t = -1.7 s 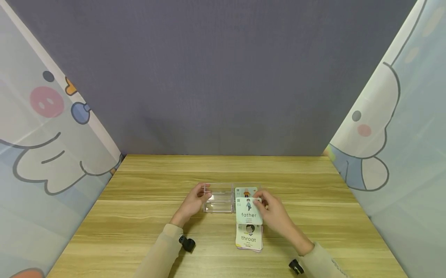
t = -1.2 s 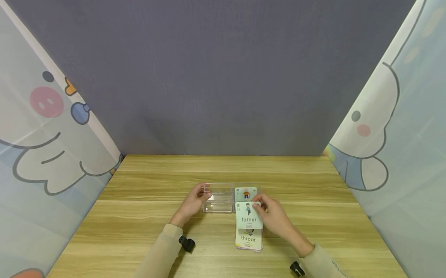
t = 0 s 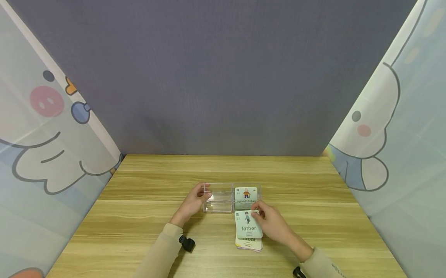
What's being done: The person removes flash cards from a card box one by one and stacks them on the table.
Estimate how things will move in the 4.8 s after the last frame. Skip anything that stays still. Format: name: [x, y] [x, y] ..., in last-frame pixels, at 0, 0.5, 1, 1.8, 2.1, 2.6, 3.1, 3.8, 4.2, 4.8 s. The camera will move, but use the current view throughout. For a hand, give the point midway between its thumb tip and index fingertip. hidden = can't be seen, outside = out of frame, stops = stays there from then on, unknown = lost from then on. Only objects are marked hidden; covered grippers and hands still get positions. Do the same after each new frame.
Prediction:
pale green "father" flash card: [248, 225] [248, 227] [247, 229] [248, 230] stops
right hand: [252, 218] [251, 221] [250, 222] [252, 224] [252, 225] [252, 228] stops

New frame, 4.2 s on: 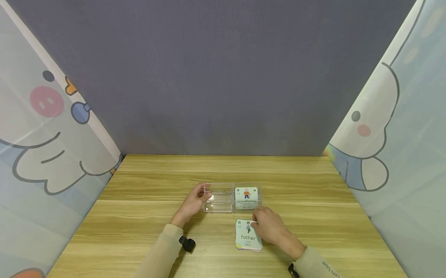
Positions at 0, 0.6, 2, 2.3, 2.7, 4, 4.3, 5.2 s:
right hand: [253, 230] [253, 230] [255, 206] [255, 202] [254, 198] [252, 191] stops

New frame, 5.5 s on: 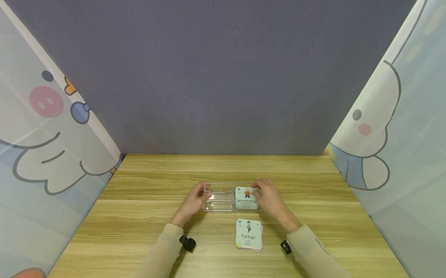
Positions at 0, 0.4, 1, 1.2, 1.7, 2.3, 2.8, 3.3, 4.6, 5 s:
pale green "grandfather" flash card: [247, 198] [247, 196] [248, 193] [248, 192] [249, 190] [250, 187] [251, 186] [251, 185] [253, 189] [254, 191]
right hand: [253, 194] [253, 193] [254, 190] [255, 189] [255, 186] [257, 184] [259, 183] [260, 182] [261, 183] [262, 185]

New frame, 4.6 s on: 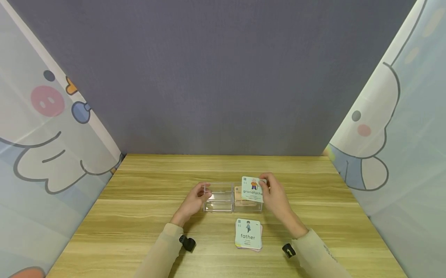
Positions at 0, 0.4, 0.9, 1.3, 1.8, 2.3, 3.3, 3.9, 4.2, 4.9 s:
pale green "grandfather" flash card: [253, 189] [254, 191] [255, 191] [255, 195] [256, 202] [256, 206] [254, 214] [252, 218] [252, 220] [249, 225]
right hand: [261, 183] [262, 186] [263, 185] [263, 189] [264, 197] [264, 200] [261, 209] [258, 212] [257, 215] [254, 219]

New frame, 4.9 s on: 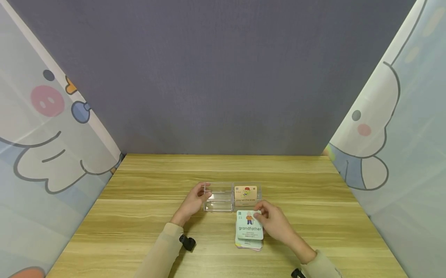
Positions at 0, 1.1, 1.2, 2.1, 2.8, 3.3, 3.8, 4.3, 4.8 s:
right hand: [255, 219] [252, 221] [252, 221] [252, 225] [253, 227] [253, 228] [253, 228] [254, 225] [253, 219]

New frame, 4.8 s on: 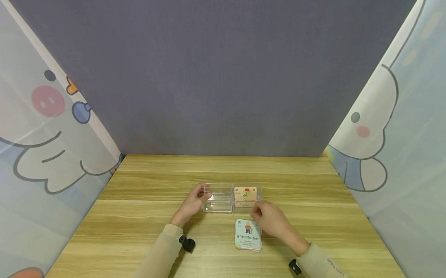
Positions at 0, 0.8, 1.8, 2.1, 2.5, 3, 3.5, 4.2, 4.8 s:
right hand: [253, 220] [253, 210] [254, 199] [254, 198] [254, 194] stops

